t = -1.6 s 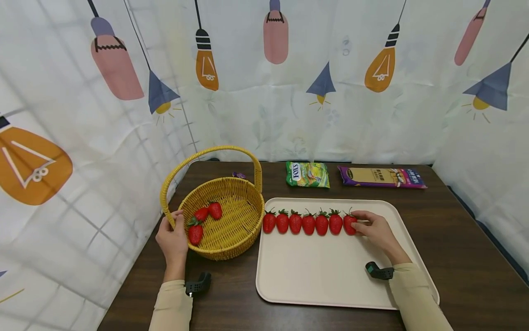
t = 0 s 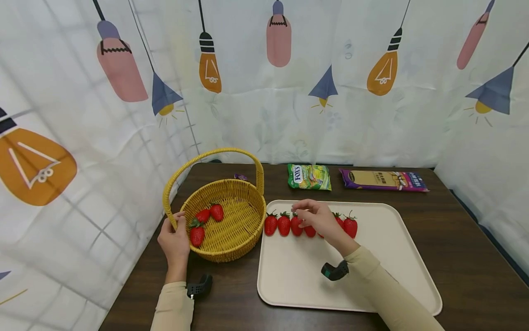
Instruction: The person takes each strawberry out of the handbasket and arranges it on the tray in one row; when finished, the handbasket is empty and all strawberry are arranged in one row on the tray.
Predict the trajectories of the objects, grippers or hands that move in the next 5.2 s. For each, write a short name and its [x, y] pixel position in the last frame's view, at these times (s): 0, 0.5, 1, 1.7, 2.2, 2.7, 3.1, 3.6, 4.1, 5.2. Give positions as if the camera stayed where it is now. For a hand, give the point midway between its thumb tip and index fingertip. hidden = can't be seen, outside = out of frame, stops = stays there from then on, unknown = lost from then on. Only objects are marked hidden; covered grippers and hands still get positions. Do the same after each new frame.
red strawberry: [197, 236] [197, 236] [197, 236] [197, 236] [196, 237] [200, 243] [205, 244] [213, 243] [233, 220] [285, 206]
right hand: [288, 210] [231, 216] [209, 223] [192, 228] [185, 235] [186, 248] [190, 250] [200, 246] [219, 220] [277, 205]

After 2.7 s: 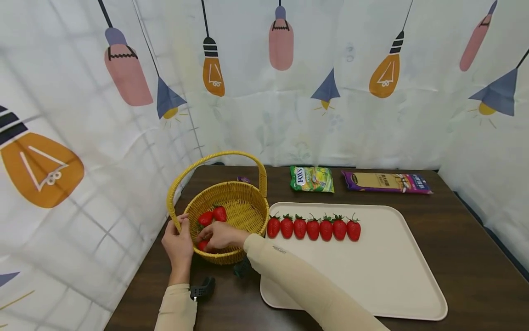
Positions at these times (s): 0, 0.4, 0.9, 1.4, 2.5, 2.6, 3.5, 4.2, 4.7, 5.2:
red strawberry: [203, 245] [208, 246] [216, 244] [236, 222] [288, 208] [294, 209] [345, 212] [374, 223] [375, 229] [371, 231]
right hand: [189, 250] [193, 252] [203, 247] [222, 222] [280, 207] [285, 208] [340, 207] [369, 217] [368, 223] [364, 226]

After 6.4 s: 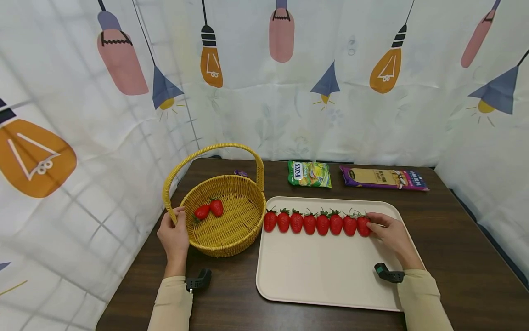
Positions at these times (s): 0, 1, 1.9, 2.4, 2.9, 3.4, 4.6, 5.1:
red strawberry: [216, 208] [216, 208] [216, 208] [216, 208] [216, 208] [216, 208] [217, 210] [217, 227]
right hand: [361, 221] [352, 207] [239, 210] [208, 212] [193, 215] [193, 198] [200, 207] [200, 226]

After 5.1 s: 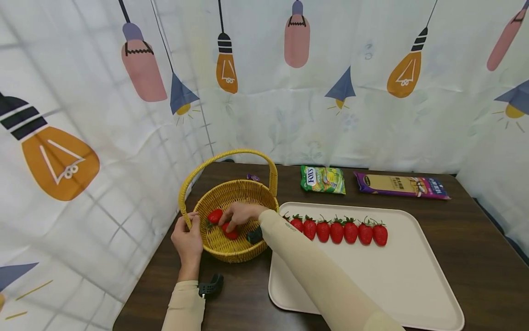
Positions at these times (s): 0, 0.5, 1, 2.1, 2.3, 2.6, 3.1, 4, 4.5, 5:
red strawberry: [230, 231] [228, 245] [228, 247] [255, 217] [266, 216] [291, 217] [338, 214] [396, 226] [399, 237] [397, 236]
right hand: [213, 230] [211, 246] [214, 251] [242, 215] [255, 214] [281, 214] [329, 212] [389, 221] [394, 231] [393, 233]

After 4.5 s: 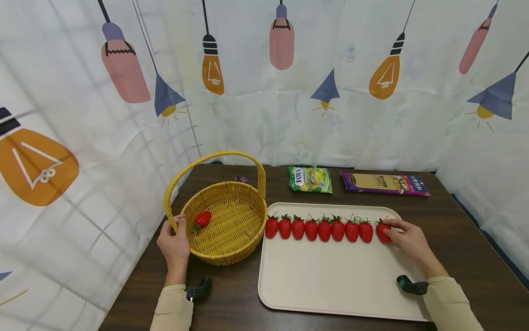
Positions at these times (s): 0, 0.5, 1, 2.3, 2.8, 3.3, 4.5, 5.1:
red strawberry: [203, 219] [203, 219] [203, 219] [203, 219] [203, 219] [203, 219] [203, 219] [204, 231]
right hand: [378, 227] [378, 230] [384, 221] [277, 198] [234, 204] [209, 211] [195, 215] [190, 228]

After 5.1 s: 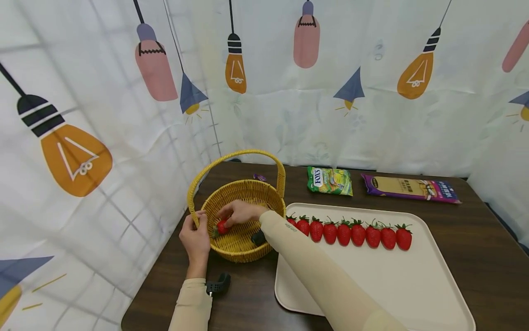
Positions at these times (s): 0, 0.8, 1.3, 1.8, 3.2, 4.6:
red strawberry: [222, 227] [226, 242] [231, 220] [265, 210] [370, 222] [422, 237]
right hand: [210, 224] [213, 244] [217, 222] [252, 211] [362, 221] [418, 232]

